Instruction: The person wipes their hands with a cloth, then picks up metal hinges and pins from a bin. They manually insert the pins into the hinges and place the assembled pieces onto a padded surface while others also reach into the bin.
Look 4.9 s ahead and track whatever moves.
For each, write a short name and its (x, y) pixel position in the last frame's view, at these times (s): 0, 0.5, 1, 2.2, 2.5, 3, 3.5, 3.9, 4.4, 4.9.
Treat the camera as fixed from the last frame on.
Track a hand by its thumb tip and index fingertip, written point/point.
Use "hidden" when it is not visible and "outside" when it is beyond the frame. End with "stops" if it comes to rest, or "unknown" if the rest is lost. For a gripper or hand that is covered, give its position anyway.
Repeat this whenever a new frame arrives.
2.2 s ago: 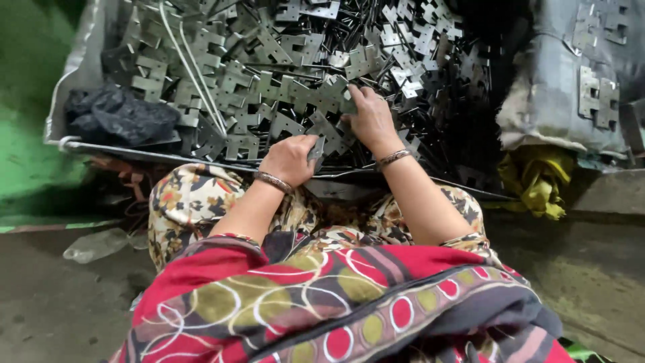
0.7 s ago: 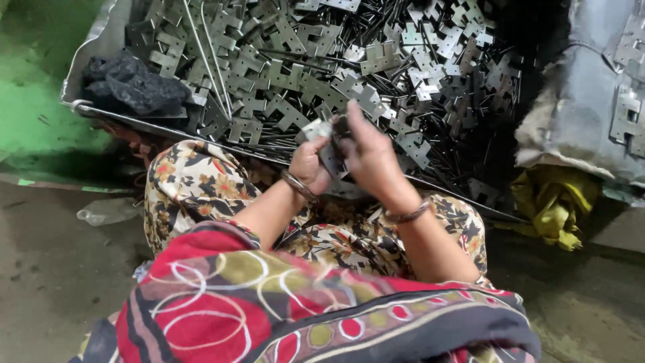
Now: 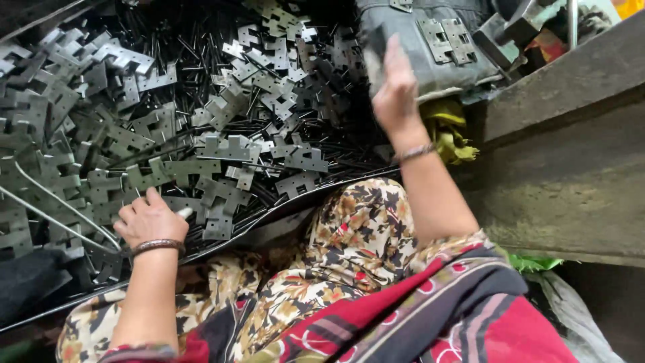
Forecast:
notched steel hinge leaf: (376, 65) (378, 51) (378, 51) (378, 51) (378, 51) hidden hidden hidden hidden hidden
notched steel hinge leaf: hidden hidden (43, 255) (185, 218) (204, 202) (268, 151) (417, 39) hidden hidden hidden
notched steel hinge leaf: hidden hidden (195, 162) (183, 219) (214, 198) (272, 152) (420, 41) hidden hidden hidden
notched steel hinge leaf: hidden hidden hidden hidden hidden hidden hidden hidden (106, 217) (208, 190)
left hand: (179, 212)/(148, 192) (156, 216)/(157, 207) (3, 241)/(11, 218) (173, 214)/(186, 198) (192, 210)/(176, 198) (147, 226)/(126, 213) (161, 223)/(140, 217) (141, 223)/(103, 208) (117, 226)/(106, 215) (127, 242)/(131, 235)
right hand: (389, 70)/(392, 35) (276, 131)/(256, 115) (230, 189)/(189, 187) (204, 227)/(180, 199) (229, 209)/(209, 185) (285, 164)/(279, 138) (426, 23)/outside (334, 50)/(323, 33) (141, 251)/(122, 215) (224, 194)/(209, 195)

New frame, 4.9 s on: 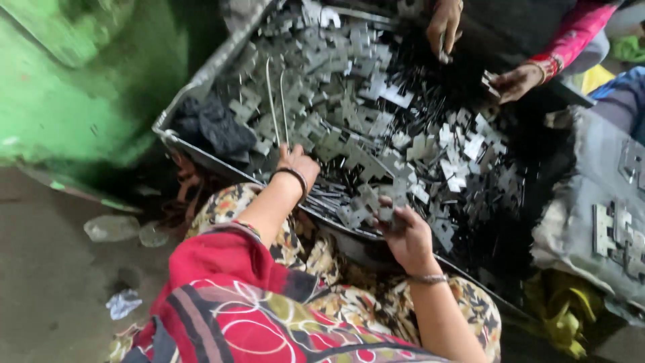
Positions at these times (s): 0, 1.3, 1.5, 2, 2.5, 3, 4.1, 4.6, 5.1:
notched steel hinge leaf: (391, 198) (424, 214) (448, 211) (429, 212) (429, 208) (429, 207) (443, 209) (374, 208) (446, 205)
notched steel hinge leaf: hidden (273, 120) (330, 150) (330, 154) (329, 158) (313, 153) (332, 165) (367, 195) (444, 205)
left hand: (305, 175)/(308, 174) (274, 111)/(275, 100) (328, 153)/(333, 148) (332, 194)/(326, 184) (326, 165)/(330, 160) (329, 150)/(333, 142) (349, 172)/(351, 164) (370, 188)/(383, 201) (314, 183)/(306, 164)
right hand: (400, 210)/(387, 200) (421, 218)/(436, 198) (441, 215)/(462, 198) (427, 213)/(440, 198) (427, 213)/(440, 200) (427, 213)/(440, 198) (444, 208)/(451, 197) (373, 230)/(372, 204) (445, 219)/(456, 202)

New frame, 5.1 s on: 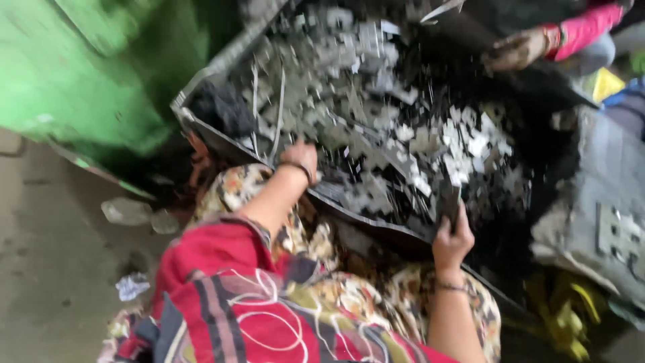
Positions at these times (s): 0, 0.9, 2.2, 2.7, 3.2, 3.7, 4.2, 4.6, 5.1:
notched steel hinge leaf: (448, 202) (445, 205) (447, 210) (591, 259) (643, 270) hidden hidden hidden hidden
notched steel hinge leaf: (446, 202) (443, 205) (445, 209) (589, 257) (641, 269) hidden hidden hidden hidden
notched steel hinge leaf: hidden hidden hidden (289, 163) (349, 183) (332, 168) (427, 196) (626, 252) hidden
notched steel hinge leaf: hidden hidden hidden hidden hidden (468, 213) (432, 197) (629, 254) hidden
left hand: (319, 174)/(312, 155) (332, 145)/(337, 138) (321, 162)/(327, 158) (307, 167)/(312, 151) (338, 187)/(355, 179) (349, 167)/(355, 161) (388, 201)/(387, 181) (305, 152)/(295, 128) (334, 177)/(333, 166)
right hand: (447, 216)/(459, 199) (444, 221)/(456, 205) (445, 223)/(457, 207) (578, 258)/(594, 242) (515, 237)/(523, 213) (469, 227)/(474, 211) (441, 213)/(446, 196) (628, 270)/outside (356, 181)/(347, 147)

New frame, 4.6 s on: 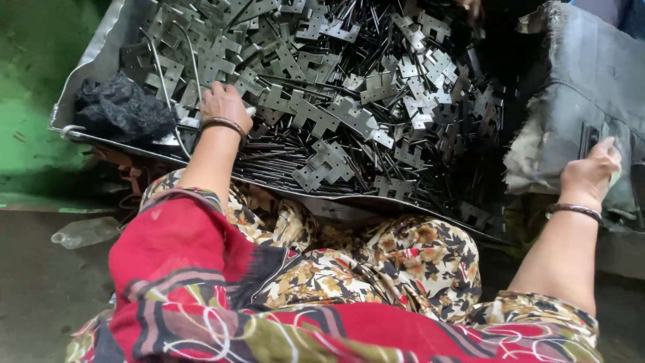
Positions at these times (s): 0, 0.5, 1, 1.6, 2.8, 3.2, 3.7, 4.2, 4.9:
notched steel hinge leaf: hidden (291, 134) (396, 142) (421, 120) (370, 155) (359, 130) (349, 140) (502, 153) (582, 159)
notched steel hinge leaf: hidden hidden hidden hidden hidden (291, 139) (343, 140) (500, 152) (580, 158)
left hand: (247, 117)/(228, 92) (284, 139)/(281, 126) (259, 119)/(264, 98) (249, 99)/(253, 100) (290, 153)/(291, 149) (304, 131)/(311, 122) (328, 155)/(329, 149) (254, 150)/(249, 142) (254, 123)/(261, 115)
right hand: (595, 160)/(617, 137) (306, 138)/(283, 102) (388, 149)/(390, 142) (414, 131)/(414, 115) (369, 158)/(367, 144) (358, 154)/(353, 146) (350, 165)/(349, 138) (495, 171)/(518, 148) (566, 180)/(585, 154)

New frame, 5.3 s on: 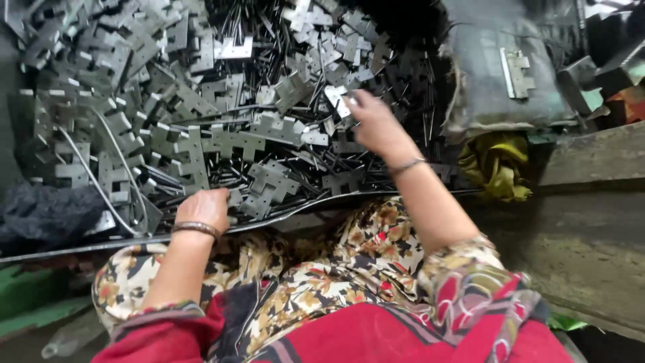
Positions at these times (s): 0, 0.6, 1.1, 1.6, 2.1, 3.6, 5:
notched steel hinge leaf: (229, 198) (215, 190) (181, 180) (236, 186) (234, 183) (227, 182) (225, 185)
notched steel hinge leaf: (339, 100) (335, 138) (310, 149) (362, 126) (278, 136) (308, 150) (358, 114)
left hand: (224, 207)/(223, 197) (205, 204)/(215, 185) (190, 161)/(190, 151) (228, 196)/(234, 173) (227, 193)/(230, 171) (224, 189)/(236, 173) (222, 190)/(235, 175)
right hand: (363, 121)/(345, 95) (345, 143)/(343, 131) (328, 164)/(327, 150) (356, 140)/(358, 123) (276, 141)/(267, 138) (312, 167)/(313, 151) (362, 136)/(360, 125)

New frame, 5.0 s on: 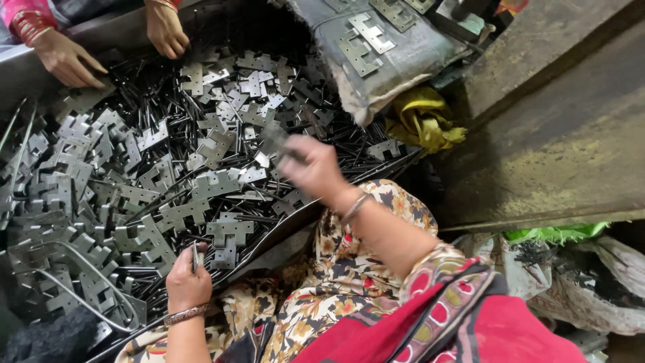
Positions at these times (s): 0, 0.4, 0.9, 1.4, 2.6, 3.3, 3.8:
notched steel hinge leaf: (272, 144) (373, 35) (377, 41) (372, 37) stops
thin steel hinge pin: hidden hidden hidden (281, 149) (282, 157) (383, 11) hidden
right hand: (284, 161)/(278, 153) (375, 52)/(380, 44) (363, 60)/(373, 46) (283, 155)/(277, 141) (283, 186)/(268, 168) (394, 23)/(391, 13) (285, 125)/(278, 113)

